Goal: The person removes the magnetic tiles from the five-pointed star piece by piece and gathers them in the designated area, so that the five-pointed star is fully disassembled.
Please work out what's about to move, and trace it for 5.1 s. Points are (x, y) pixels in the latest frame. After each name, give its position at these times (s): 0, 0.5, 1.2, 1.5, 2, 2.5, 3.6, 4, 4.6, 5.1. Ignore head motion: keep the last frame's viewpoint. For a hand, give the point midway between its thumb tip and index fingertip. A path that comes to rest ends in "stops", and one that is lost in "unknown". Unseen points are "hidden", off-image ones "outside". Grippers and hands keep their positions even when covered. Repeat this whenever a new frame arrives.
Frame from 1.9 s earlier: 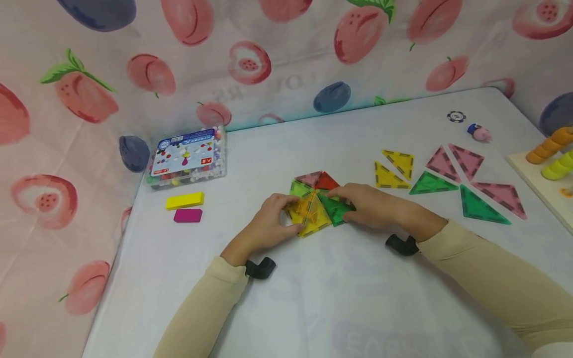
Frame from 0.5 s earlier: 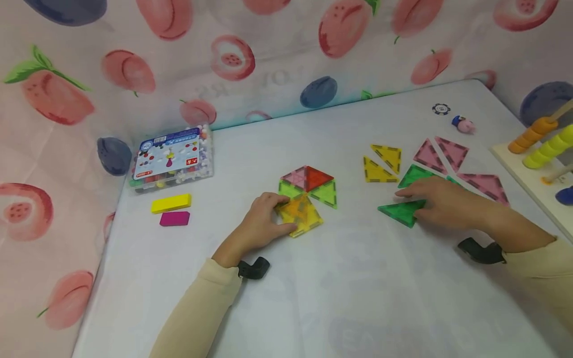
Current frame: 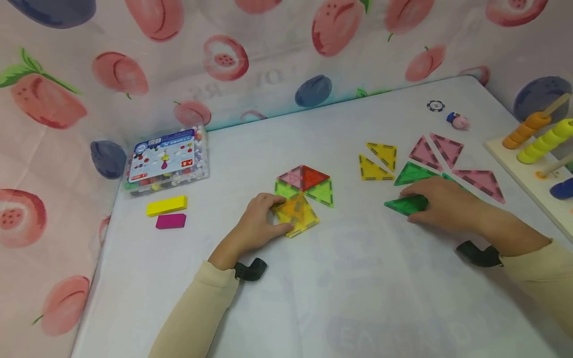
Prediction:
yellow triangle tile: (304, 217) (304, 217) (315, 218) (332, 209) (333, 209) (346, 202) (357, 201) stops
yellow triangle tile: (287, 213) (288, 213) (296, 222) (320, 225) (314, 226) (314, 226) (304, 222) (303, 226) (359, 229) (363, 231)
light green triangle tile: (322, 193) (322, 193) (320, 187) (316, 183) (316, 183) (296, 184) (289, 185) stops
orange triangle tile: (295, 208) (295, 208) (302, 211) (318, 213) (318, 213) (304, 211) (298, 213) stops
red triangle tile: (312, 178) (312, 178) (306, 179) (297, 184) (296, 182) (277, 184) (270, 186) stops
small pink triangle tile: (293, 177) (293, 177) (288, 183) (287, 199) hidden hidden hidden hidden hidden hidden
light green triangle tile: (285, 190) (285, 190) (285, 200) (296, 211) (301, 209) (286, 211) (280, 214) stops
left hand: (291, 213) (291, 213) (288, 224) (310, 236) (314, 206) (296, 206) (289, 209) stops
right hand: (403, 208) (391, 203) (330, 212) (327, 207) (327, 210) (345, 200) (318, 221) (312, 226) (367, 228) (371, 194)

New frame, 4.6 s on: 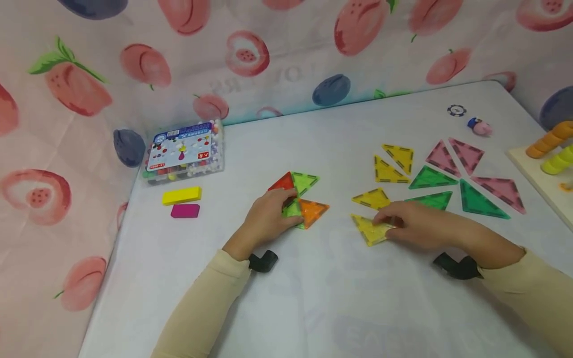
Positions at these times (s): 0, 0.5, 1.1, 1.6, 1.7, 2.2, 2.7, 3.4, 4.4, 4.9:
light green triangle tile: (303, 182) (303, 182) (304, 183) (326, 155) (331, 148) (339, 142) stops
orange triangle tile: (311, 212) (311, 212) (311, 212) (311, 212) (311, 212) (311, 212) (309, 215) (346, 171) (356, 167) (356, 167)
red triangle tile: (284, 182) (284, 182) (287, 184) (286, 185) (286, 185) (286, 185) (286, 185) (286, 185) (308, 188) (309, 190)
small pink triangle tile: hidden hidden (279, 200) (279, 199) (279, 199) (280, 200) (278, 201) (278, 200) (290, 193) (292, 193)
left hand: (302, 207) (301, 207) (290, 199) (289, 199) (289, 199) (289, 199) (288, 202) (286, 200) (292, 201) (292, 201)
right hand: (379, 230) (386, 195) (309, 183) (332, 151) (337, 144) (330, 155) (306, 214) (351, 168) (325, 185) (314, 185)

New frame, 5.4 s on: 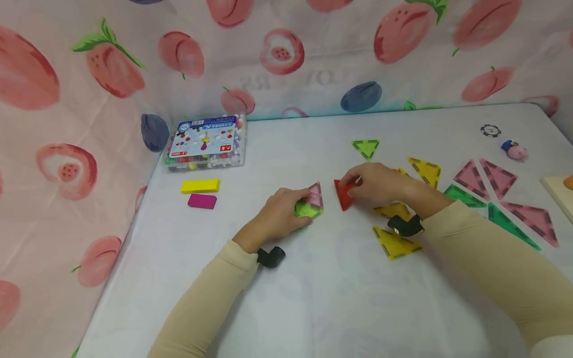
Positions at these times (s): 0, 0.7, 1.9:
red triangle tile: (344, 193) (337, 161) (341, 160)
right hand: (344, 190) (346, 157) (318, 201)

